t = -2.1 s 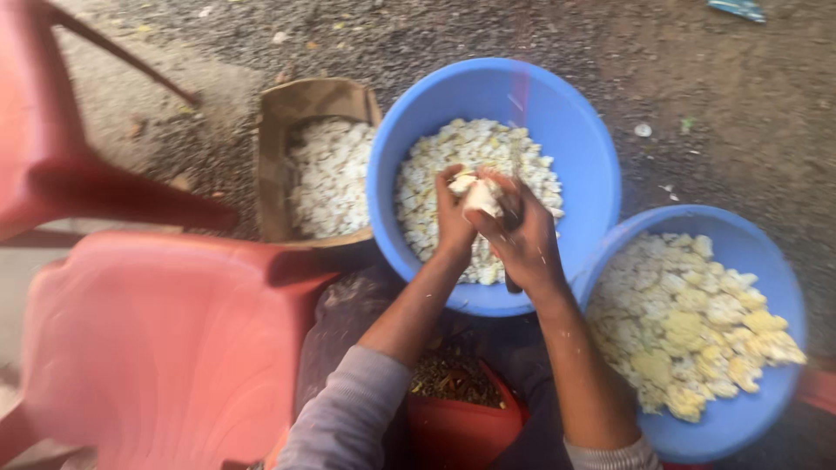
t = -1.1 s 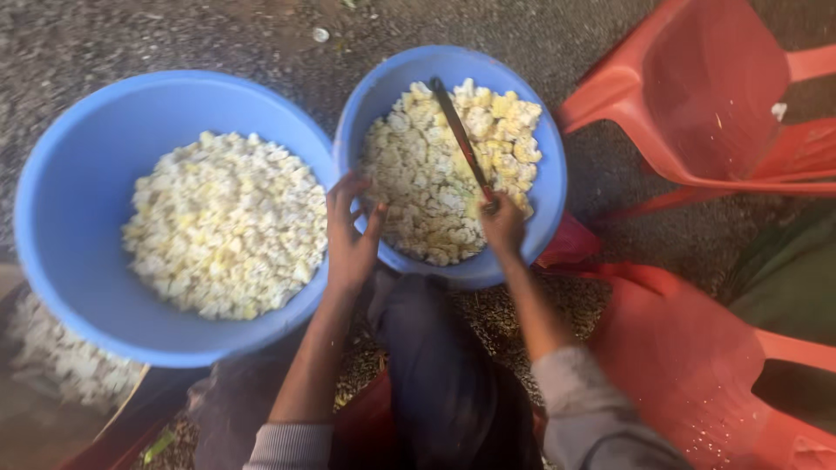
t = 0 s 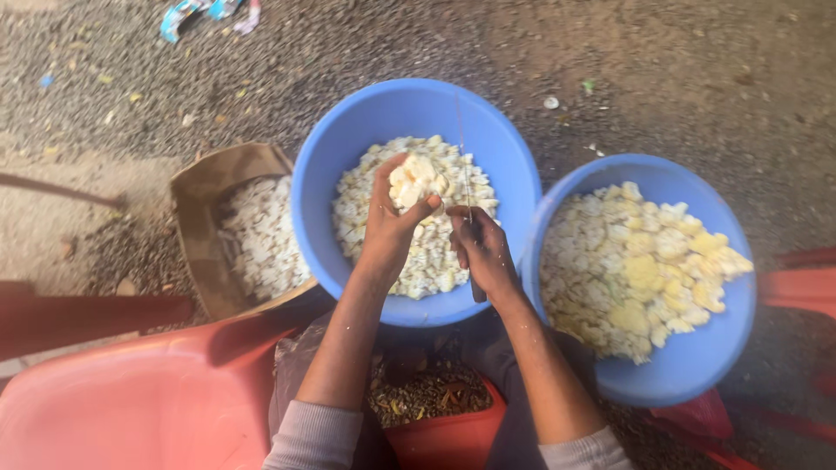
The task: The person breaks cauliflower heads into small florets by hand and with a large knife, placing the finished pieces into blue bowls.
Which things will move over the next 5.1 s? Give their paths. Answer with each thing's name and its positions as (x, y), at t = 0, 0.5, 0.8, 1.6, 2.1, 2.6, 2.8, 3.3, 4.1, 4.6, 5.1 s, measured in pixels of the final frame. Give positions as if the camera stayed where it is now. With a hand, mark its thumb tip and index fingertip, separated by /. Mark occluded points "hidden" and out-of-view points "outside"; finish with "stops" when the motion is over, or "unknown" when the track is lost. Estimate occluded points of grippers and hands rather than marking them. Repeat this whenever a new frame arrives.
long red and black knife: (468, 196) (416, 186) (406, 187) (475, 156) (446, 176) (420, 195) (461, 160) (457, 171) (449, 167) (387, 191) (406, 195)
cream cauliflower chunk: (417, 181) (399, 206) (401, 211) (424, 204) (415, 216) (409, 217) (432, 211) (406, 210) (415, 208) (395, 212) (419, 237)
left hand: (434, 204)/(406, 161) (428, 213)/(413, 190) (430, 215)/(422, 203) (402, 195)/(405, 184) (375, 182)/(419, 193) (409, 189)/(419, 190) (412, 189)/(419, 188) (385, 187)/(403, 180) (394, 191)/(407, 181) (346, 181)/(392, 191) (425, 208)/(425, 199)
right hand: (456, 220)/(450, 216) (425, 258)/(440, 270) (416, 266)/(438, 279) (443, 221)/(437, 211) (433, 251)/(443, 258) (427, 250)/(429, 267) (430, 238)/(431, 229) (439, 238)/(441, 247) (427, 234)/(428, 242) (416, 254)/(430, 266) (410, 280)/(418, 287)

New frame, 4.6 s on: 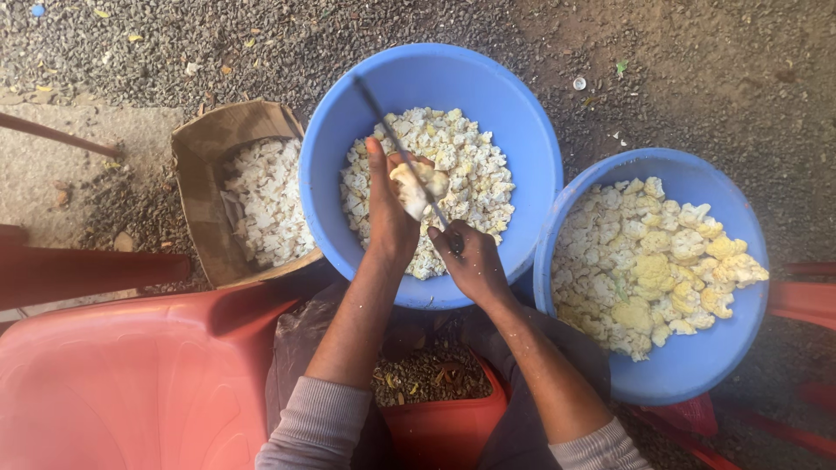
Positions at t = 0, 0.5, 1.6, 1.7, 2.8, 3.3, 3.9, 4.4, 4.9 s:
long red and black knife: (408, 163) (425, 169) (423, 179) (507, 114) (498, 134) (458, 142) (424, 150) (497, 152) (452, 144)
cream cauliflower chunk: (417, 187) (440, 215) (413, 165) (400, 166) (440, 190) (431, 181) (423, 175) (442, 183) (431, 173)
left hand: (369, 148)/(416, 163) (451, 185)/(450, 176) (423, 169)/(422, 162) (414, 162)/(408, 150) (461, 177)/(472, 159) (404, 158)/(434, 147) (449, 173)/(439, 150) (440, 164)/(458, 160) (408, 154)/(439, 147)
right hand: (432, 232)/(445, 246) (422, 259)/(429, 266) (408, 195)/(419, 152) (470, 191)/(452, 187) (468, 202)/(459, 210) (456, 220)/(453, 228) (444, 228)/(455, 237) (470, 205)/(457, 210) (446, 224)/(451, 233)

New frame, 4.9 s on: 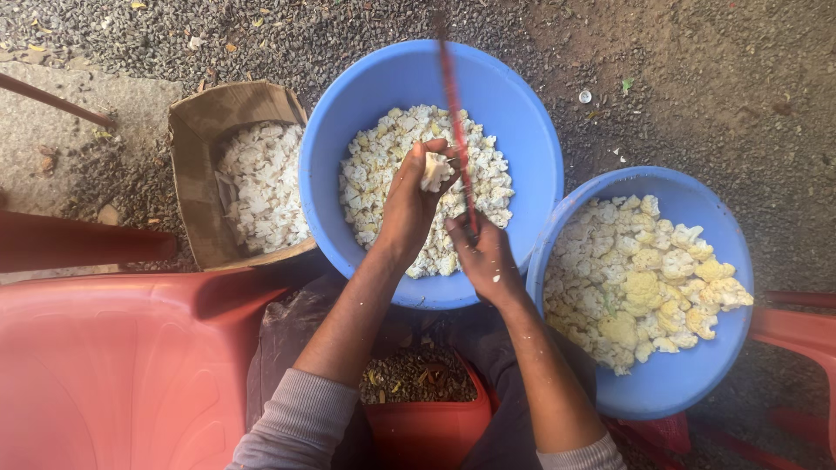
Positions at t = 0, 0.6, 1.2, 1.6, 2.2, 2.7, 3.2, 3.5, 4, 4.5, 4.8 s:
long red and black knife: (460, 144) (438, 138) (451, 140) (421, 146) (452, 151) (425, 154) (660, 224) (682, 236) (723, 259) (507, 158) (516, 166)
cream cauliflower chunk: (436, 171) (435, 176) (429, 163) (430, 174) (433, 172) (411, 158) hidden hidden hidden hidden hidden
yellowish cauliflower chunk: (618, 329) (618, 329) (618, 329) (618, 329) (618, 329) (618, 329) (618, 329) (612, 332) (606, 275) (448, 190) (452, 184)
left hand: (416, 149)/(446, 145) (468, 182)/(462, 162) (412, 145)/(437, 132) (449, 166)/(456, 164) (428, 175)/(435, 152) (433, 154)/(438, 135) (577, 219)/(561, 178) (636, 290)/(629, 254) (636, 306)/(644, 247) (443, 159)/(440, 162) (444, 163)/(456, 155)
right hand: (447, 223)/(450, 233) (440, 223)/(449, 235) (448, 223)/(453, 233) (437, 229)/(447, 235) (440, 227)/(444, 241) (421, 235)/(418, 244) (605, 276)/(600, 272) (607, 329)/(635, 338) (642, 282)/(628, 291) (470, 224)/(472, 252) (462, 229)/(469, 208)

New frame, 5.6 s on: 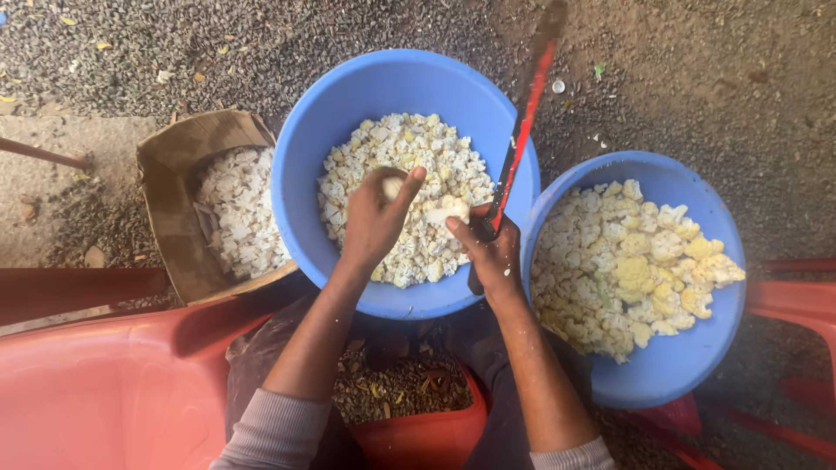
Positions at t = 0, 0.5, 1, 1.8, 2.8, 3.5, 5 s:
long red and black knife: (515, 146) (440, 166) (398, 183) (483, 179) (446, 170) (386, 178) (386, 178)
yellowish cauliflower chunk: (396, 189) (416, 186) (399, 194) (413, 219) (381, 200) (387, 212) (390, 208)
left hand: (415, 174)/(405, 177) (399, 165)/(421, 164) (383, 180)/(396, 167) (392, 194)/(421, 198) (385, 190)/(395, 176) (358, 192)/(404, 184) (408, 202)/(415, 184)
right hand: (449, 222)/(461, 217) (434, 235)/(444, 256) (390, 259)/(401, 276) (457, 251)/(463, 265) (424, 235)/(430, 255) (404, 252)/(415, 269) (396, 257)/(405, 275)

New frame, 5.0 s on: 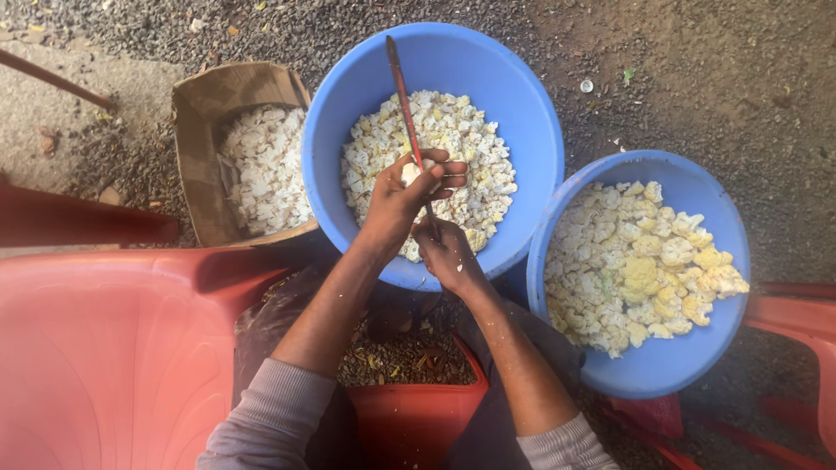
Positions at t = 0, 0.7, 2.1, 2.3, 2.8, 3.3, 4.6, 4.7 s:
long red and black knife: (414, 146) (558, 142) (519, 125) (548, 129) (549, 142) (461, 159) (417, 153) (472, 146)
pale cauliflower chunk with stalk: hidden (471, 240) (471, 240) (468, 231) (467, 171) (404, 175) (406, 203) (406, 194)
left hand: (438, 167)/(444, 153) (484, 253)/(477, 252) (364, 172)/(345, 170) (462, 236)/(451, 206) (452, 194)/(466, 177) (401, 175)/(402, 147) (438, 190)/(448, 176) (433, 179)/(442, 171)
right hand: (415, 226)/(421, 244) (515, 183)/(514, 197) (490, 183)/(514, 158) (511, 176)/(541, 150) (497, 181)/(507, 173) (423, 213)/(426, 190) (416, 237)/(430, 255) (441, 228)/(439, 225)

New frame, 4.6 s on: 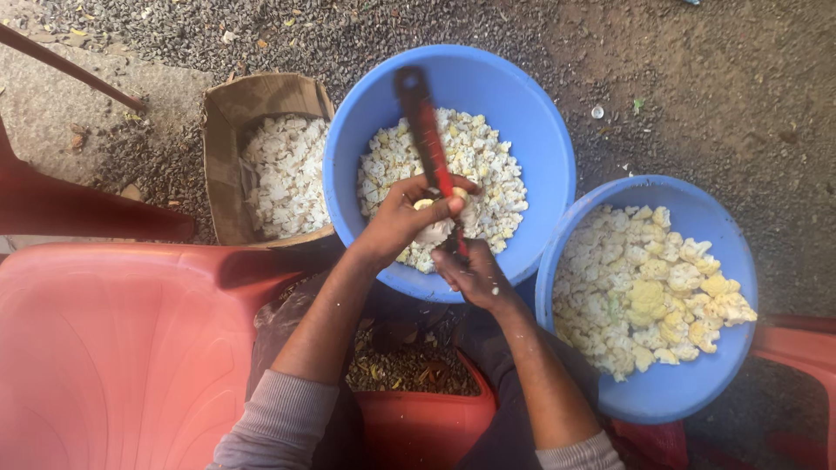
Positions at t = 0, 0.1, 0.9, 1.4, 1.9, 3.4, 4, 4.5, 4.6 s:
long red and black knife: (438, 170) (494, 167) (534, 152) (514, 160) (494, 168) (487, 151) (435, 159) (481, 167) (496, 156)
pale cauliflower chunk with stalk: (438, 219) (437, 210) (470, 210) (456, 191) (462, 202) (443, 187) (443, 197) (447, 202) (451, 198)
left hand: (461, 208)/(469, 195) (456, 197)/(463, 189) (468, 208)/(465, 188) (462, 200)/(453, 178) (466, 194)/(472, 182) (449, 184)/(452, 167) (462, 204)/(459, 194) (429, 167)/(423, 151) (452, 182)/(434, 157)
right hand: (431, 252)/(444, 270) (458, 245)/(455, 241) (487, 208)/(483, 201) (467, 225)/(466, 225) (475, 211)/(462, 228) (472, 215)/(460, 235) (454, 230)/(457, 225) (442, 226)/(446, 220) (446, 225)/(457, 206)

